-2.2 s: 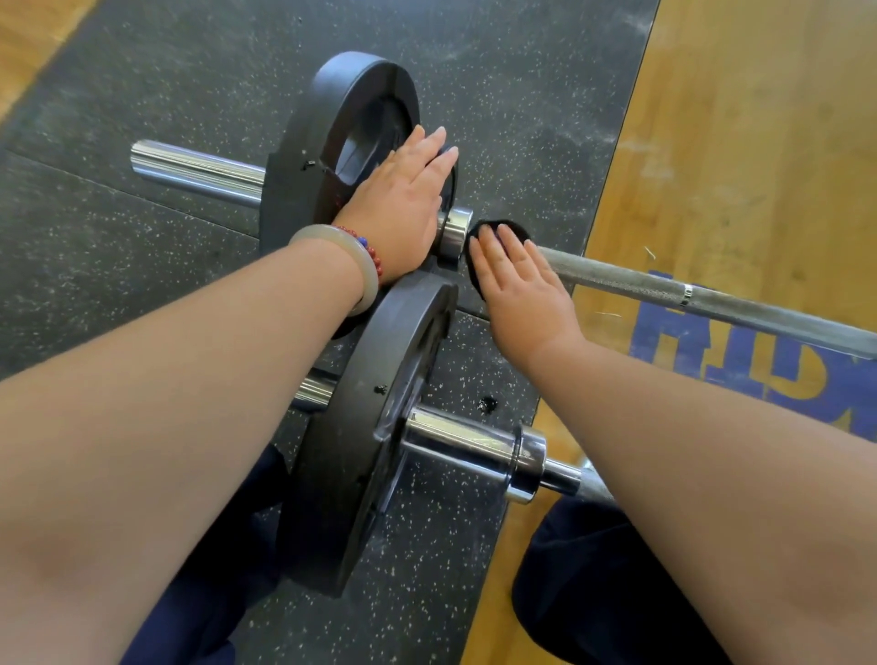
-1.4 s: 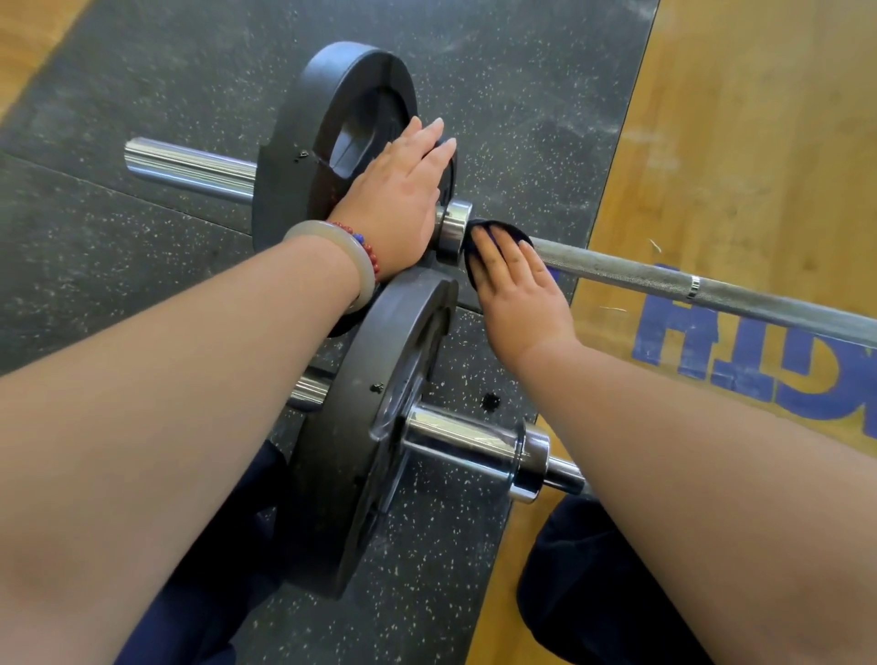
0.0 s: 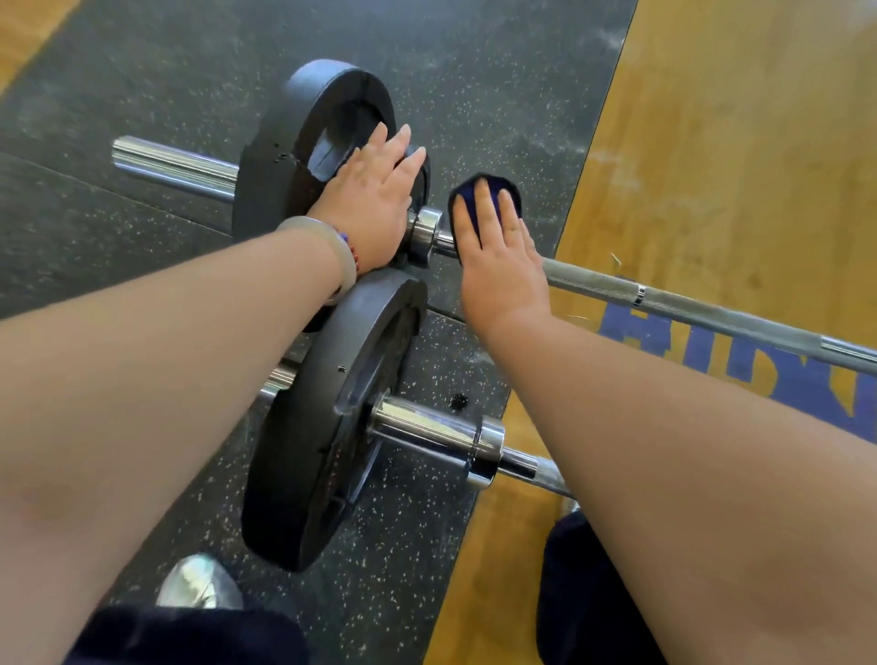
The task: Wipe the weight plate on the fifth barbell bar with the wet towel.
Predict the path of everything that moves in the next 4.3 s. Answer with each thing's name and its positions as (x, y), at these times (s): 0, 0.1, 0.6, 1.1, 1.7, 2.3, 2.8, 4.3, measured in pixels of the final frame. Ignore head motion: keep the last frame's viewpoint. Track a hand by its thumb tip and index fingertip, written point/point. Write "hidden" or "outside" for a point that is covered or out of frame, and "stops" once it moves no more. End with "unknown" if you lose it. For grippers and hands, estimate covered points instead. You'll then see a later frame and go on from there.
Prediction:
blue towel with black trim: (485, 208) (482, 201) (463, 127) hidden hidden hidden outside (208, 168)
left hand: (400, 192)/(415, 137) (405, 193)/(413, 133) (355, 178)/(366, 98) unknown
right hand: (478, 258)/(464, 186) (473, 254)/(461, 181) (456, 204)/(433, 100) unknown

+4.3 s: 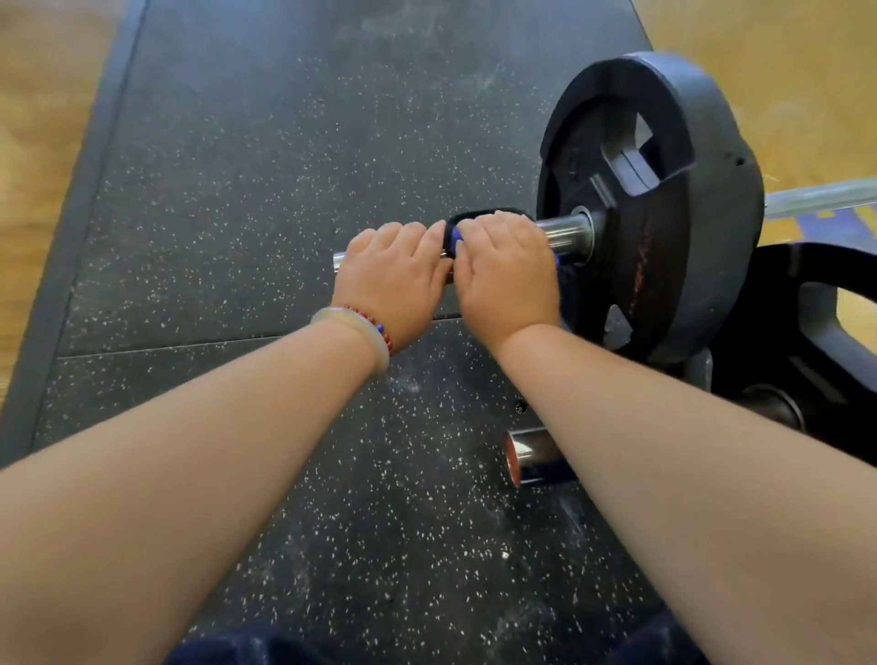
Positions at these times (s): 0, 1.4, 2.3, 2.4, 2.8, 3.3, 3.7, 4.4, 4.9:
blue towel with black trim: (473, 230) (514, 223) (458, 248) (457, 248) (486, 257) (460, 276) (432, 272) (439, 287) (421, 288)
left hand: (439, 257)/(426, 236) (443, 253)/(445, 205) (444, 255)/(444, 207) (441, 254)/(440, 208) (484, 257)/(444, 236) (437, 280)/(403, 236) (404, 242)/(389, 238) (452, 248)/(417, 237) (432, 274)/(402, 228)
right hand: (466, 240)/(466, 245) (515, 221)/(510, 232) (468, 243)/(467, 249) (462, 246)/(462, 234) (530, 225)/(514, 210) (513, 229)/(514, 209) (518, 230)/(512, 212) (511, 234)/(510, 214) (511, 235)/(510, 214)

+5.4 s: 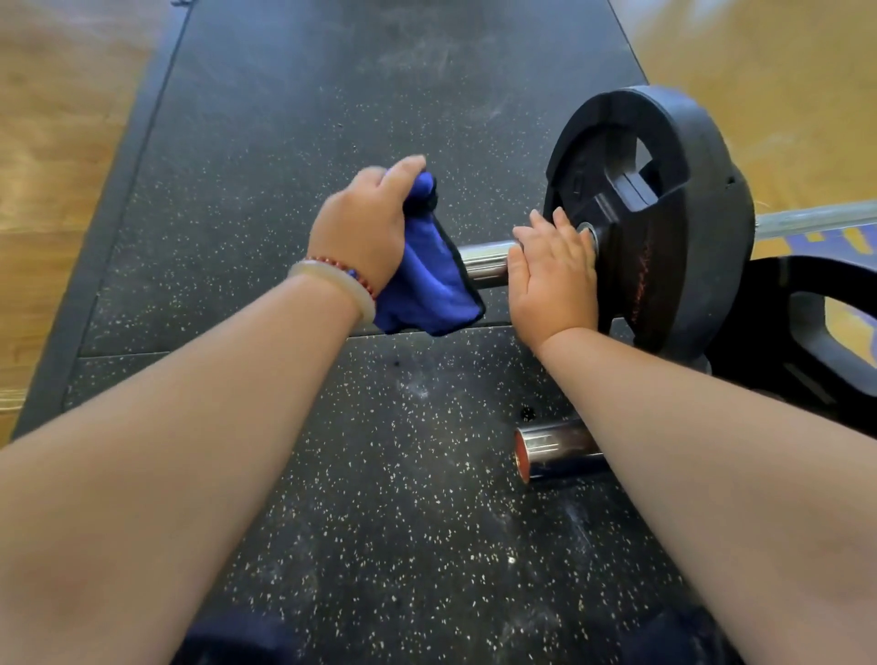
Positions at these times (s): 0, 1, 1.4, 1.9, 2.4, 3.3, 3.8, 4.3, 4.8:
blue towel with black trim: (422, 267) (437, 277) (446, 280) (451, 266) (473, 225) (519, 247) (494, 247) (470, 247) (484, 303)
left hand: (392, 190)/(407, 154) (444, 285)/(417, 229) (456, 293)/(452, 227) (435, 250)/(419, 263) (429, 239)/(422, 218) (442, 258)/(436, 244) (441, 261)/(434, 247) (438, 261)/(432, 246) (434, 263)/(431, 239)
right hand: (521, 243)/(518, 224) (521, 244)/(519, 222) (521, 247)/(521, 221) (463, 260)/(472, 205) (518, 211)/(531, 202) (527, 251)/(514, 245) (507, 240)/(503, 240) (471, 247)/(474, 254) (487, 233)/(495, 257)

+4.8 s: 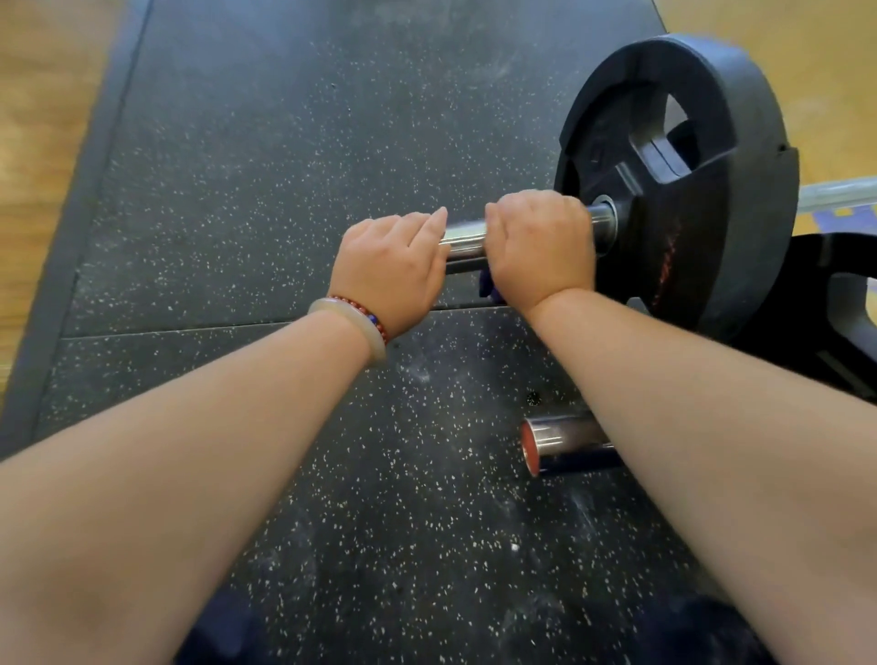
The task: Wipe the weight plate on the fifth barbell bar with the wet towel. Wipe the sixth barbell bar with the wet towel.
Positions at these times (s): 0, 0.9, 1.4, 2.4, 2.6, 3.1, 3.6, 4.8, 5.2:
blue towel with black trim: (491, 284) (484, 260) (418, 261) (370, 263) (367, 273) (364, 279) (360, 314) hidden hidden
left hand: (437, 240)/(434, 213) (484, 249)/(462, 194) (423, 292)/(394, 231) (386, 282)/(346, 227) (373, 285)/(355, 280) (364, 287)/(351, 285) (349, 330)/(347, 328) unknown
right hand: (495, 206)/(504, 233) (553, 228)/(545, 205) (507, 233)/(511, 197) (425, 235)/(432, 200) (428, 239)/(433, 203) (417, 240)/(421, 207) (420, 281)/(432, 240) unknown

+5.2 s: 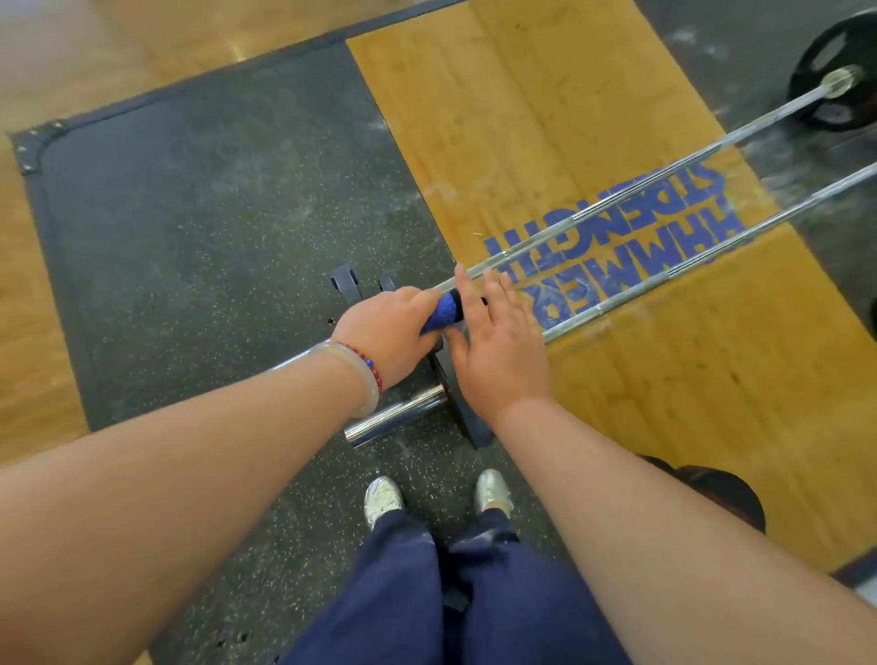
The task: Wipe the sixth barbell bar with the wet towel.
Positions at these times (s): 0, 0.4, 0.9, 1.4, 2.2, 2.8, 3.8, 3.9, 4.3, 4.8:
blue towel with black trim: (443, 311) (519, 274) (565, 240) (551, 205) (566, 226) (519, 245) (572, 273) (576, 278) (598, 286) (590, 266)
left hand: (440, 323)/(435, 311) (515, 285)/(510, 268) (559, 249)/(557, 227) (550, 223)/(542, 199) (550, 252)/(527, 225) (508, 256)/(492, 255) (544, 287)/(530, 264) (548, 292)/(535, 270) (568, 289)/(557, 265) (559, 269)/(548, 248)
right hand: (452, 323)/(464, 264) (528, 282)/(538, 225) (574, 242)/(568, 195) (570, 203)/(553, 198) (570, 229)/(567, 216) (515, 254)/(519, 243) (585, 273)/(570, 268) (589, 278)/(577, 275) (611, 289)/(599, 284) (604, 268)/(588, 259)

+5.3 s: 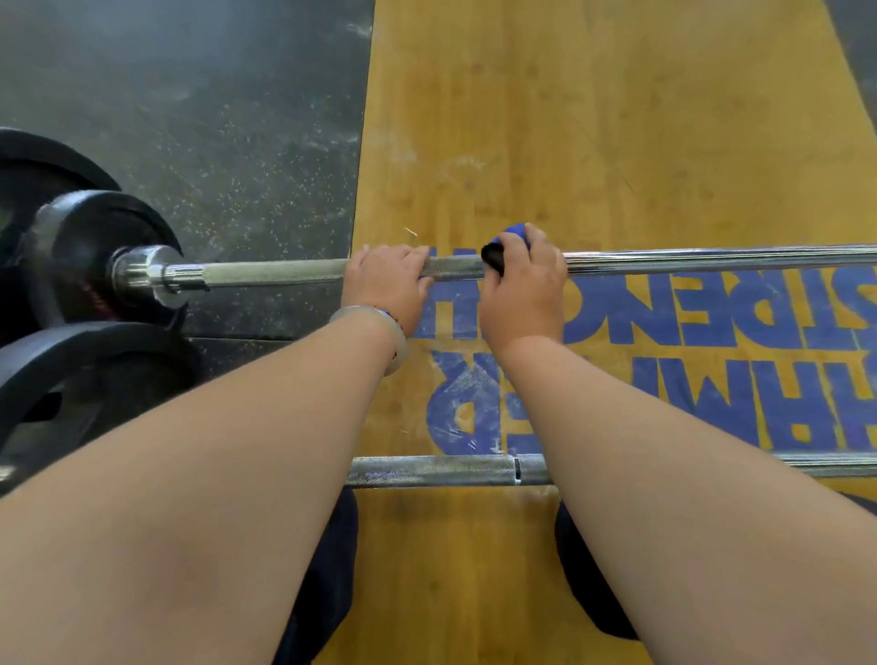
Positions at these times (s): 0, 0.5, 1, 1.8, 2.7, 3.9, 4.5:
blue towel with black trim: (508, 247) (478, 258) (481, 257) (527, 251) (547, 249) (524, 248) (477, 255)
left hand: (429, 267)/(424, 247) (429, 269)/(419, 262) (428, 268)/(420, 258) (429, 265)/(416, 259) (422, 291)/(408, 253) (442, 268)/(416, 256) (442, 268)/(417, 255)
right hand: (496, 268)/(502, 243) (484, 289)/(467, 263) (502, 279)/(480, 257) (542, 281)/(523, 241) (556, 278)/(551, 239) (532, 273)/(522, 240) (496, 287)/(475, 252)

